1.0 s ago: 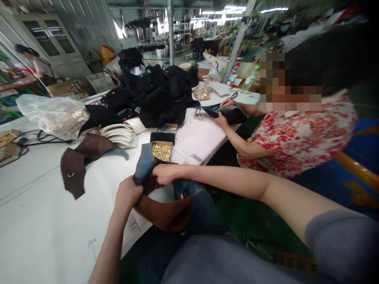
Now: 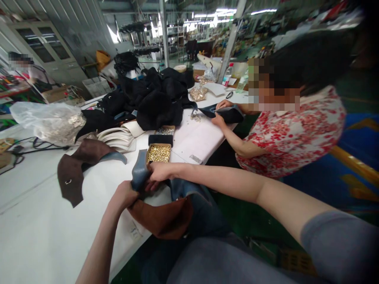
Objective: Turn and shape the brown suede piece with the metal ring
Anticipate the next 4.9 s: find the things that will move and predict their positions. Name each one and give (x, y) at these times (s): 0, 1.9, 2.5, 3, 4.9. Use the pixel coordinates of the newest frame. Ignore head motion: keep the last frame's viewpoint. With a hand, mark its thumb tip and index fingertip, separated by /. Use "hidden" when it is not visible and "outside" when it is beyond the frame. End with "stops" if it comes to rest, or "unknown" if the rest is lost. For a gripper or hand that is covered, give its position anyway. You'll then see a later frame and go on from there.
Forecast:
brown suede piece with metal ring: (161, 210) (159, 207) (159, 212) (159, 211) (158, 219)
right hand: (147, 185)/(146, 186) (142, 188)/(142, 184) (142, 187)/(138, 189) (143, 192)/(140, 193) (127, 186)/(107, 192)

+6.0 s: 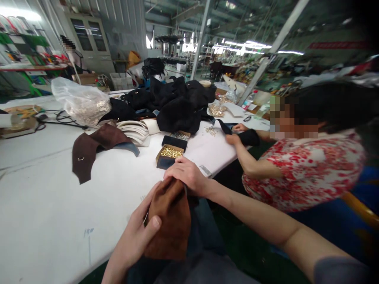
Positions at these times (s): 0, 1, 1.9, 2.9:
brown suede piece with metal ring: (169, 219) (198, 203) (202, 202) (206, 206)
left hand: (161, 215)/(159, 185) (185, 188)/(186, 180) (172, 155)/(173, 158) (195, 167)/(190, 171)
right hand: (170, 180)/(166, 181) (208, 186)/(208, 182) (204, 187)/(202, 183) (207, 187)/(204, 184)

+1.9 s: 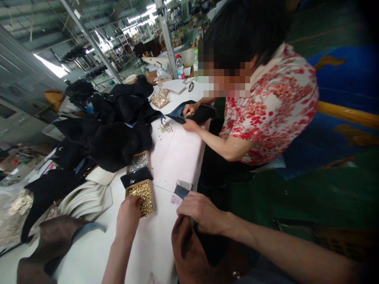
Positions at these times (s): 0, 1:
brown suede piece with metal ring: (195, 252) (198, 273)
left hand: (139, 199)/(143, 201) (160, 216)/(161, 217)
right hand: (190, 220)/(184, 218) (188, 231)/(183, 229)

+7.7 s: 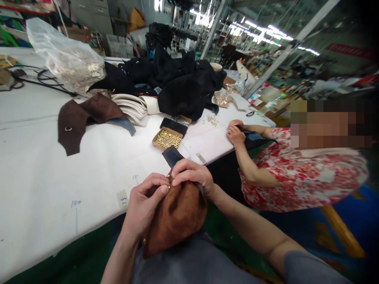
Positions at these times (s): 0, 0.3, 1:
brown suede piece with metal ring: (176, 215) (181, 211) (181, 206)
small gold stud: (169, 175) (169, 174) (172, 164)
small gold stud: (169, 186) (170, 184) (174, 179)
left hand: (168, 187)/(169, 188) (169, 183)/(170, 187) (165, 194)/(161, 170)
right hand: (176, 186)/(172, 186) (178, 184)/(174, 183) (192, 177)/(184, 178)

